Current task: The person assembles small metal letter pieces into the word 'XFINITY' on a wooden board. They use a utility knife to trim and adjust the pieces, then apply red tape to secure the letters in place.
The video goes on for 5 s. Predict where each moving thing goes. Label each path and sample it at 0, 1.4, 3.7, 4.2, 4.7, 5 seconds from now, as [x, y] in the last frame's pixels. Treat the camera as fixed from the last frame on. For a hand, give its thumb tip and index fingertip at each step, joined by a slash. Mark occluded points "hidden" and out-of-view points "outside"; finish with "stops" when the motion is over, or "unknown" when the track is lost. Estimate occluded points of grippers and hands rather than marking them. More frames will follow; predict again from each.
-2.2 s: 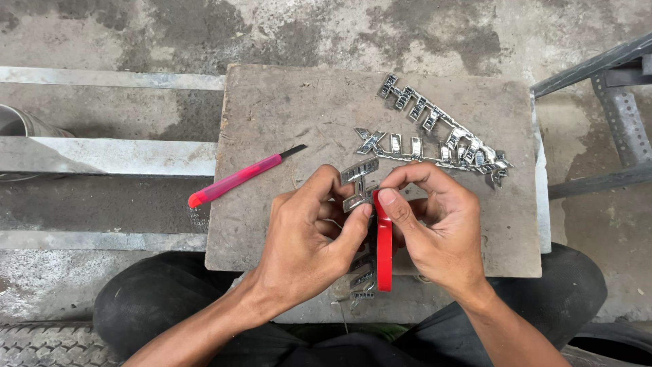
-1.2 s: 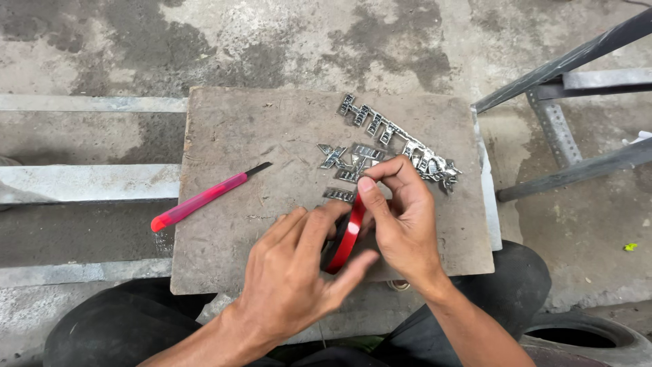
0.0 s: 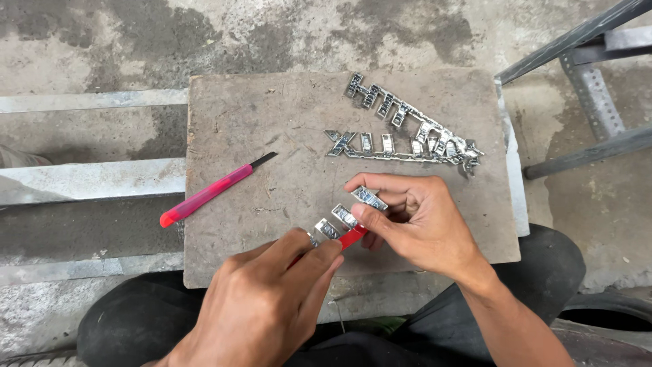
roll of red double-sided tape: [341, 245] [339, 267] [359, 277] [358, 283] [352, 277] [346, 271]
chrome letter emblem: [322, 233] [298, 242] [298, 242] [305, 246] [301, 237] [298, 235]
left hand: [331, 272]/[332, 252] [331, 293]/[322, 272] unknown
right hand: [354, 209]/[345, 189] [362, 258]/[363, 253] [391, 265]/[389, 249] [395, 272]/[390, 253] [383, 262]/[384, 248] [376, 255]/[380, 243]

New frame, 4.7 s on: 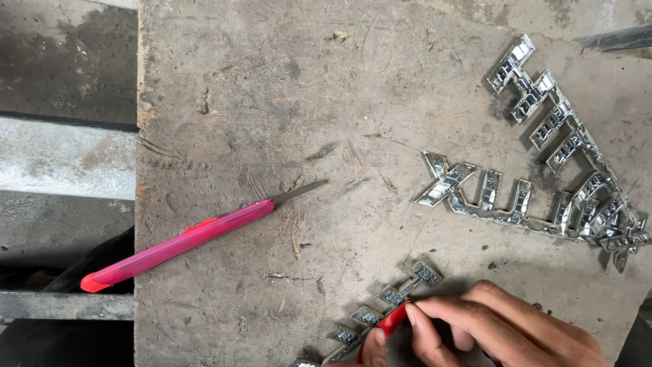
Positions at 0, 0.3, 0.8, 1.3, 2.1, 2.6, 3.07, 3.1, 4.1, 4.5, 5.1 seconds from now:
roll of red double-sided tape: [377, 334] [374, 334] [371, 331] [330, 331] outside outside outside outside outside outside outside
chrome letter emblem: [341, 344] [339, 347] [337, 350] [377, 365] outside outside outside outside outside outside outside
right hand: [424, 327]/[427, 304] [420, 322]/[427, 304] [415, 309]/[421, 295] [430, 308]/[382, 293] [520, 334]/[501, 298] [554, 315]/[544, 249] [561, 334]/[549, 265] [552, 343]/[549, 268] [565, 365]/[565, 268] [557, 359]/[568, 274] outside/[634, 273]

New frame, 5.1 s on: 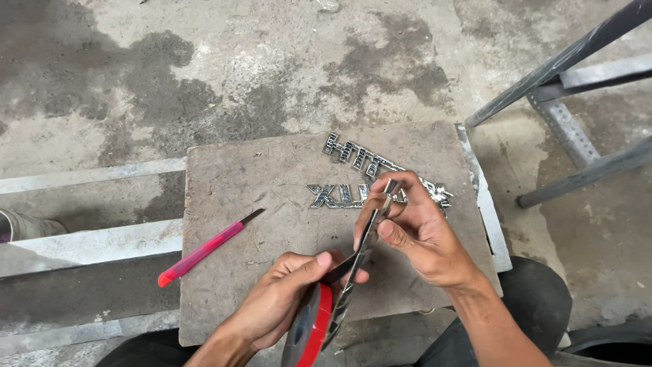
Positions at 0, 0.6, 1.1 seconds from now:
roll of red double-sided tape: [308, 326] [319, 257] [328, 221]
chrome letter emblem: [356, 267] [289, 206] [332, 237]
left hand: [328, 255]/[353, 279] [309, 230]/[312, 227] [324, 223]/[321, 200]
right hand: [378, 224]/[374, 187] [341, 263]/[356, 252] [317, 258]/[348, 216]

